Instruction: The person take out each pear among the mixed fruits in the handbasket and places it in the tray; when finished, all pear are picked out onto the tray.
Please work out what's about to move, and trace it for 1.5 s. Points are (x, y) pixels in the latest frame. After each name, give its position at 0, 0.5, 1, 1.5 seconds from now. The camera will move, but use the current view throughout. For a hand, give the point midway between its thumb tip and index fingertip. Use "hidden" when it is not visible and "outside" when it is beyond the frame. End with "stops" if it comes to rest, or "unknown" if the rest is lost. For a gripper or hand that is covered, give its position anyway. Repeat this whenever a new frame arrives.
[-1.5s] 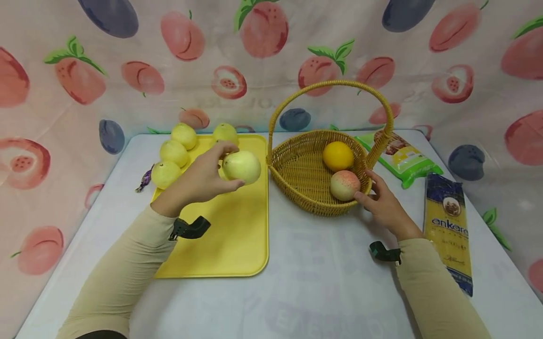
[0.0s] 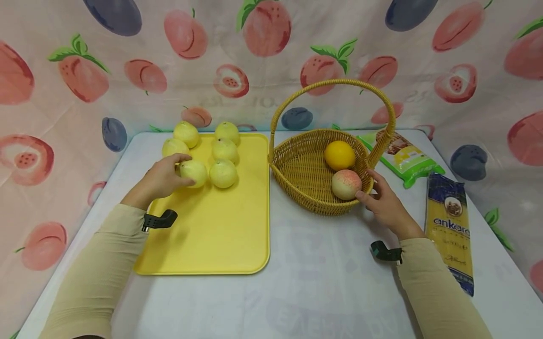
left hand: (196, 170) (201, 171) (204, 170) (206, 164)

